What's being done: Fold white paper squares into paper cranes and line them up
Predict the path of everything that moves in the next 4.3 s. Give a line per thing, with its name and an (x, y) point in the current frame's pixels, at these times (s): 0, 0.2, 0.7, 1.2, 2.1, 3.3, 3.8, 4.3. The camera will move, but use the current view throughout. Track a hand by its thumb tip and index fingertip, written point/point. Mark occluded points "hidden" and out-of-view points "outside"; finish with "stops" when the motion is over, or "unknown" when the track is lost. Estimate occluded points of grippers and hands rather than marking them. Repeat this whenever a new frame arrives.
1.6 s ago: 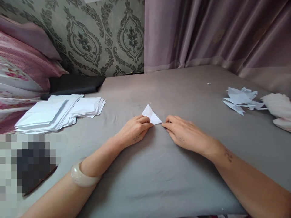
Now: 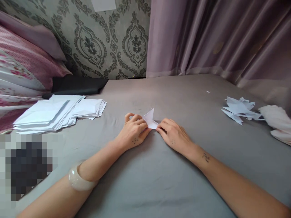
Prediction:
left hand: (150, 128)/(146, 132) (150, 124)/(149, 126) (139, 127)/(148, 123) (147, 124)/(146, 125) (149, 132)/(154, 131) (147, 124)/(145, 123) (146, 121)/(147, 121) (143, 116)/(143, 119)
right hand: (157, 128)/(157, 131) (158, 126)/(158, 129) (160, 129)/(154, 132) (160, 132)/(152, 132) (169, 125)/(165, 126) (161, 124)/(159, 121) (161, 122)/(159, 119) (157, 125)/(159, 118)

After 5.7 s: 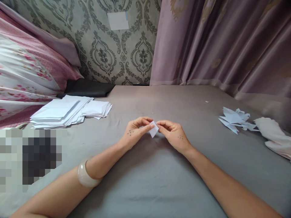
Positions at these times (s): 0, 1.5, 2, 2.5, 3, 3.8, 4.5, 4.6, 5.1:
partly folded white paper crane: (154, 128) (156, 125) (158, 130) (154, 126) (151, 130) (151, 124) (148, 128) (148, 128) (148, 126)
left hand: (154, 126)/(151, 127) (156, 128)/(152, 127) (159, 132)/(155, 131) (154, 125)/(152, 128) (155, 125)/(153, 128) (146, 124)/(150, 124) (143, 128)/(147, 127) (144, 126)/(146, 127) (144, 123)/(145, 125)
right hand: (157, 125)/(154, 125) (155, 126)/(153, 128) (159, 123)/(156, 124) (159, 121)/(154, 125) (153, 129)/(153, 131) (152, 125)/(151, 124) (153, 130)/(150, 128) (152, 128)/(150, 128) (151, 124)/(152, 127)

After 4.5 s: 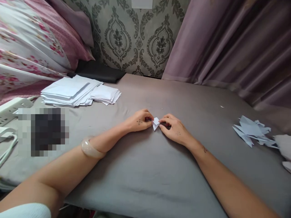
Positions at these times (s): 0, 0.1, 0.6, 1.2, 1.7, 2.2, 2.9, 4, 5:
partly folded white paper crane: (156, 124) (156, 124) (156, 121) (156, 121) (156, 122) (156, 122) (157, 122) (161, 120) (160, 116)
left hand: (151, 123)/(155, 122) (153, 121)/(154, 122) (153, 118)/(153, 120) (154, 118)/(152, 120) (152, 120)/(156, 123) (149, 124)/(153, 126) (154, 120)/(152, 121) (163, 120)/(160, 112) (156, 120)/(157, 120)
right hand: (161, 126)/(158, 124) (160, 124)/(158, 124) (160, 120)/(160, 123) (159, 119)/(161, 124) (160, 120)/(157, 120) (165, 126)/(156, 124) (168, 122)/(160, 120) (161, 119)/(160, 114) (165, 119)/(161, 120)

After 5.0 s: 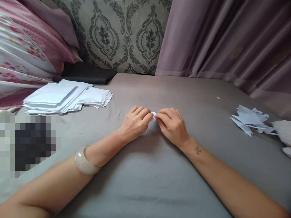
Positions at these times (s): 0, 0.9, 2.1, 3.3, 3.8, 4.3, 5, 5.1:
partly folded white paper crane: (154, 115) (152, 124) (153, 124) (157, 111) (157, 115) (152, 113) stops
left hand: (150, 119)/(151, 119) (146, 124)/(151, 124) (150, 120)/(152, 122) (155, 118)/(155, 117) (157, 115)/(155, 114) (153, 111)/(151, 115) stops
right hand: (159, 117)/(155, 118) (157, 126)/(155, 127) (156, 122)/(156, 121) (157, 116)/(159, 106) (157, 115)/(161, 106) (162, 110)/(164, 106) (156, 114)/(158, 115) (156, 114)/(158, 115)

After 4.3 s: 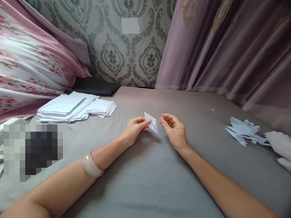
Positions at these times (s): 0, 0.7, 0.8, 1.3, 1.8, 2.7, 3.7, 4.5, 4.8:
partly folded white paper crane: (151, 122) (152, 123) (152, 123) (153, 125) (155, 123) (155, 125) (154, 127) (155, 130) (155, 130)
left hand: (152, 121)/(151, 125) (153, 122)/(151, 126) (153, 122)/(151, 126) (154, 122)/(153, 127) (153, 120)/(155, 125) (156, 126)/(155, 128) (156, 126)/(156, 125) (158, 128)/(158, 129) (158, 128)/(156, 130)
right hand: (161, 120)/(162, 117) (155, 123)/(157, 124) (155, 123)/(157, 124) (155, 124)/(156, 124) (158, 122)/(157, 124) (155, 127)/(156, 127) (155, 127)/(154, 126) (157, 123)/(157, 124) (157, 123)/(156, 124)

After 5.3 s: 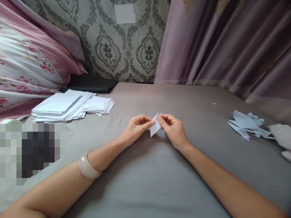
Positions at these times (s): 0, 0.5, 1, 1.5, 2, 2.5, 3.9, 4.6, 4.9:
left hand: (156, 122)/(153, 124) (158, 124)/(154, 127) (157, 124)/(156, 125) (153, 122)/(151, 119) (148, 128)/(152, 129) (150, 128)/(150, 130) (152, 126)/(148, 129) (150, 127)/(153, 129) (146, 130)/(152, 132)
right hand: (158, 118)/(158, 119) (156, 120)/(155, 121) (159, 116)/(156, 118) (157, 121)/(156, 121) (157, 127)/(154, 128) (156, 129)/(156, 131) (157, 128)/(159, 131) (157, 127)/(159, 128) (159, 130)/(152, 130)

